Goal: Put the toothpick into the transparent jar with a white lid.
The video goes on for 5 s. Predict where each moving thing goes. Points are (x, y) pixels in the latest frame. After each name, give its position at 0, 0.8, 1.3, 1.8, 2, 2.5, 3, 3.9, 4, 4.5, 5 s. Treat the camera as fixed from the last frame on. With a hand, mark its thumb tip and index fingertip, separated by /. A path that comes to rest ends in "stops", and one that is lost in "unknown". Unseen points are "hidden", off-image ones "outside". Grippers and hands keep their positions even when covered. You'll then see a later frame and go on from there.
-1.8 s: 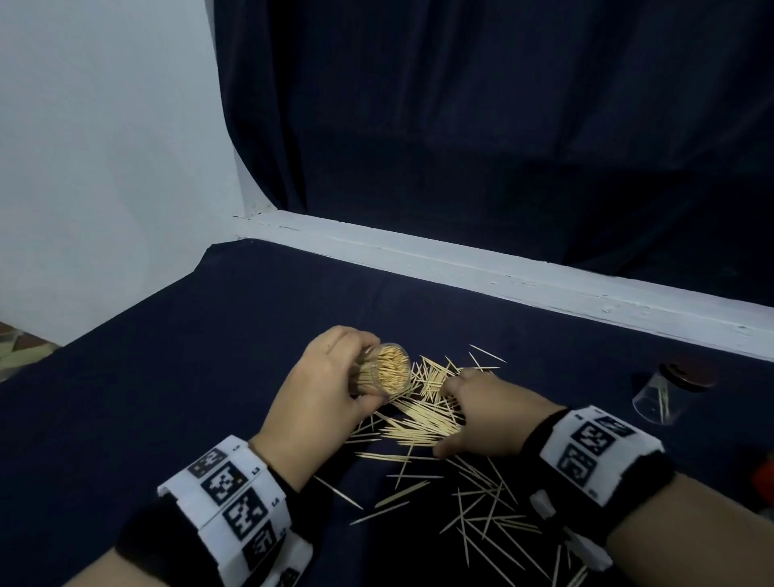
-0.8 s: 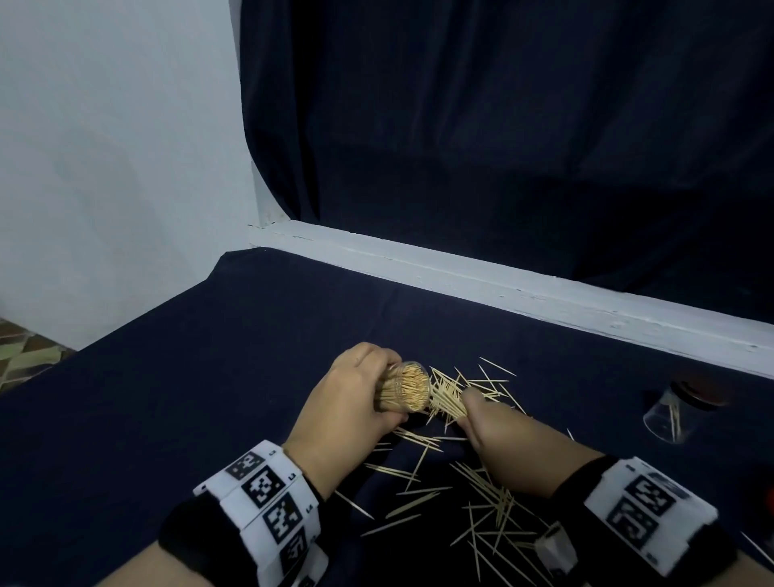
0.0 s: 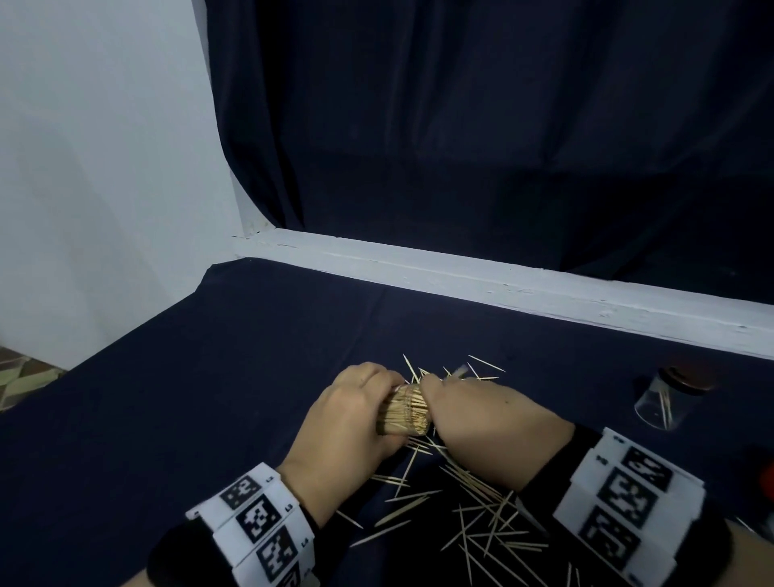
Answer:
open transparent toothpick jar: (403, 410) (398, 409) (395, 403) stops
left hand: (410, 435)/(410, 384) (409, 434)/(406, 381) (408, 432)/(402, 376) (412, 436)/(406, 378) (410, 433)/(404, 378) (411, 432)/(403, 376) (417, 433)/(406, 377) (415, 424)/(403, 374) stops
right hand: (437, 410)/(426, 399) (427, 397)/(412, 398) (421, 396)/(408, 379) (423, 397)/(414, 380) (424, 395)/(412, 386) (416, 399)/(421, 366) (425, 390)/(420, 385) (408, 403)/(400, 401) (413, 399)/(415, 397) (418, 396)/(429, 393) (411, 396)/(400, 384)

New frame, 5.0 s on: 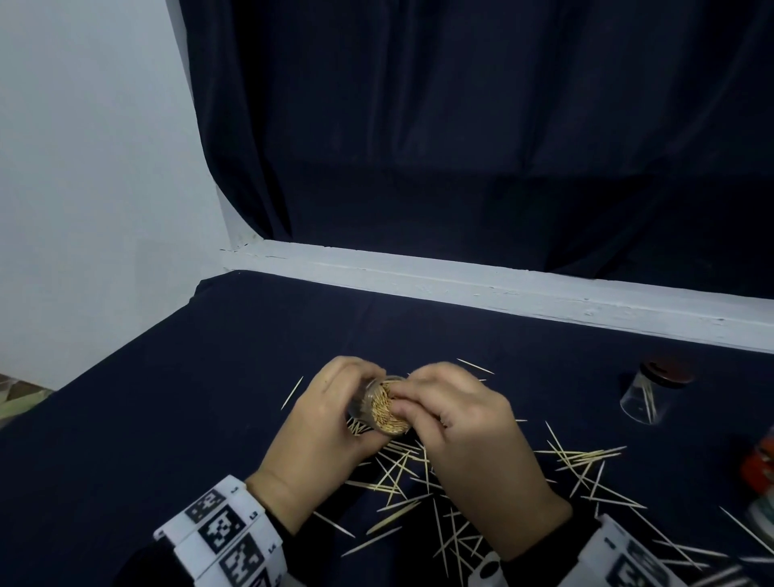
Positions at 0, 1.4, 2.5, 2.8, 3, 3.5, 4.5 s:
open transparent toothpick jar: (380, 405) (420, 432) (429, 438) (436, 443) (435, 442) (427, 436) (431, 440)
left hand: (401, 429)/(389, 380) (434, 481)/(433, 415) (442, 489)/(438, 422) (447, 496)/(447, 428) (446, 496)/(444, 428) (445, 490)/(438, 418) (450, 498)/(440, 423)
right hand: (394, 403)/(384, 392) (595, 569)/(611, 503) (552, 507)/(544, 476) (677, 529)/(692, 503) (654, 513)/(631, 477) (696, 496)/(665, 478) outside/(641, 532)

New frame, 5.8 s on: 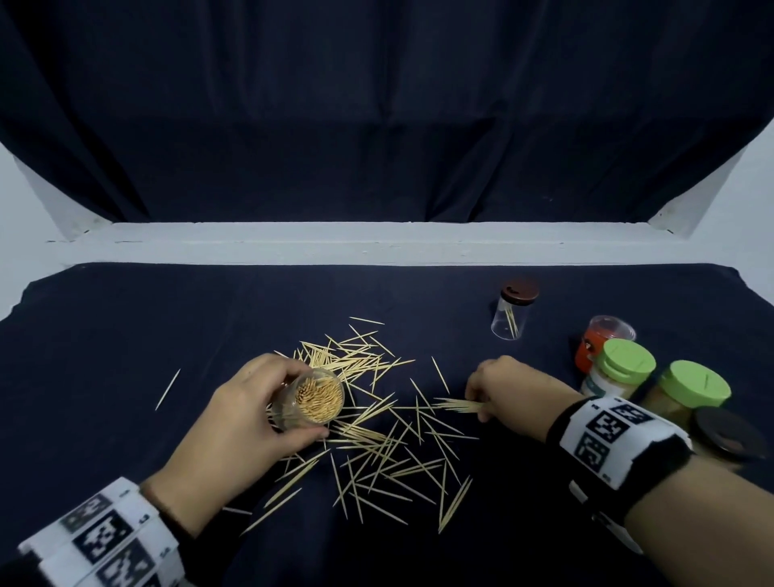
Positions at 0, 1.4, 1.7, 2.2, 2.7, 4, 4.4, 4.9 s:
open transparent toothpick jar: (311, 399) (317, 412) (316, 405) (308, 398) (317, 401) (319, 392) (307, 389) (302, 386)
bunch of wooden toothpicks: (458, 405) (335, 400) (336, 380) (323, 379) (320, 387) hidden hidden hidden
left hand: (329, 443)/(319, 382) (329, 459)/(331, 395) (331, 448)/(324, 384) (325, 439)/(318, 375) (338, 441)/(328, 375) (332, 434)/(330, 372) (322, 430)/(316, 368) (318, 426)/(309, 364)
right hand: (483, 415)/(466, 395) (349, 400)/(336, 389) (334, 383)/(331, 368) (333, 369)/(329, 367) (323, 390)/(317, 387) (507, 426)/(495, 402) (532, 443)/(516, 436) (457, 488)/(419, 442)

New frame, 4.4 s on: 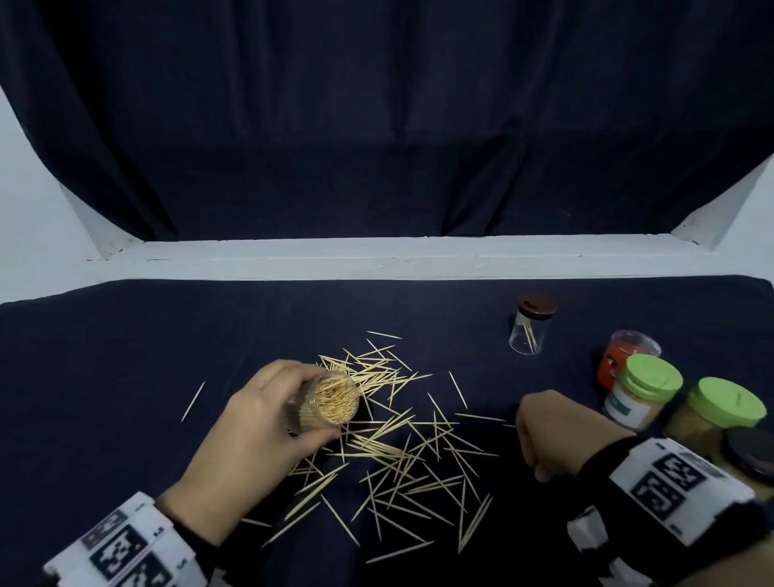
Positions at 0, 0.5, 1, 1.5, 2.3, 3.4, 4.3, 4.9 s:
small bunch of wooden toothpicks: (474, 523) (470, 530) (445, 507) (398, 457) hidden hidden hidden hidden
bunch of wooden toothpicks: hidden hidden hidden hidden (386, 449) (379, 448) (370, 439) (386, 416)
right hand: (554, 461)/(537, 454) (476, 505)/(437, 458) (458, 496)/(455, 484) (415, 468)/(425, 462) (426, 408)/(433, 410) (384, 483)/(403, 418) (389, 451)/(394, 422) (419, 409)/(413, 412)

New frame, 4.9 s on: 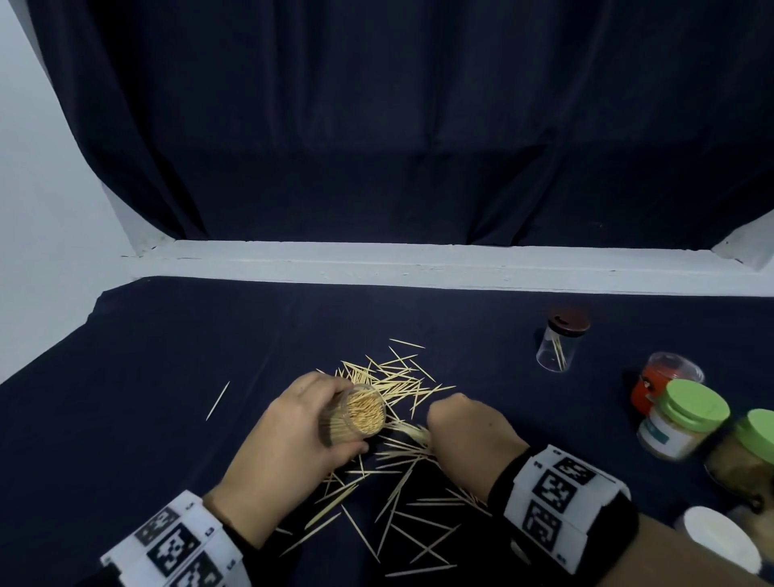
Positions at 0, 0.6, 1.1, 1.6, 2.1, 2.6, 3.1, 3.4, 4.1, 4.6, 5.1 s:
open transparent toothpick jar: (356, 414) (355, 417) (362, 427) (364, 424) (366, 420) (364, 411) (361, 408) (359, 415) (359, 414) (358, 396) (381, 390)
bunch of wooden toothpicks: (411, 431) (388, 410) (377, 410) (380, 405) (382, 400) (392, 391) (371, 386) (373, 398) (371, 405) (383, 394) (416, 393)
left hand: (370, 455)/(364, 396) (367, 460)/(363, 402) (371, 469)/(374, 405) (379, 468)/(374, 403) (386, 462)/(378, 398) (387, 456)/(373, 392) (383, 451)/(370, 389) (385, 455)/(372, 392) (373, 455)/(364, 393) (369, 432)/(363, 371) (408, 414)/(388, 361)
right hand: (443, 424)/(436, 427) (413, 402)/(410, 415) (391, 407)/(379, 406) (373, 405)/(364, 389) (366, 402)/(364, 391) (377, 369)/(383, 363) (383, 377)/(372, 361) (373, 401)/(354, 378) (378, 408)/(368, 388) (383, 392)/(374, 375) (395, 383)/(388, 377)

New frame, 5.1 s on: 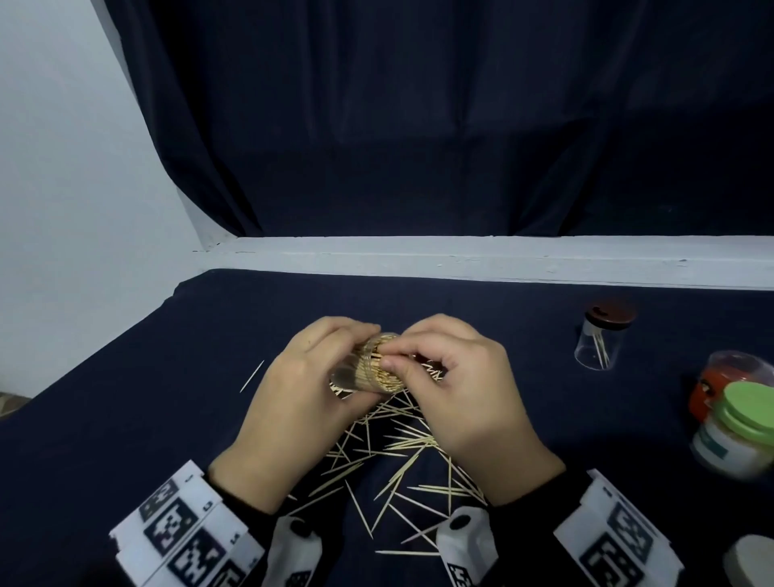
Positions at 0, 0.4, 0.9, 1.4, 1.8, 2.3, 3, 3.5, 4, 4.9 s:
open transparent toothpick jar: (373, 366) (396, 359) (394, 350) (396, 351) (401, 354) (395, 354) (291, 366) (284, 364) (287, 369) (291, 372)
bunch of wooden toothpicks: (379, 359) (400, 349) (402, 342) (408, 337) (408, 340) hidden hidden hidden hidden hidden
small bunch of wooden toothpicks: hidden hidden hidden hidden hidden (420, 440) (420, 440) (420, 440) (404, 437) (401, 423)
left hand: (397, 391)/(383, 338) (412, 379)/(400, 331) (397, 376)/(393, 323) (389, 375)/(395, 322) (401, 374)/(400, 323) (403, 384)/(389, 327) (309, 407)/(301, 345) (303, 400)/(293, 343) (303, 405)/(295, 346) (306, 408)/(303, 350)
right hand: (383, 358)/(376, 352) (403, 356)/(399, 346) (415, 345)/(411, 340) (414, 340)/(414, 334) (415, 336)/(413, 332) (454, 325)/(447, 310) (494, 503)/(530, 476) (421, 404)/(434, 409) (409, 445)/(422, 427) (413, 445)/(394, 393)

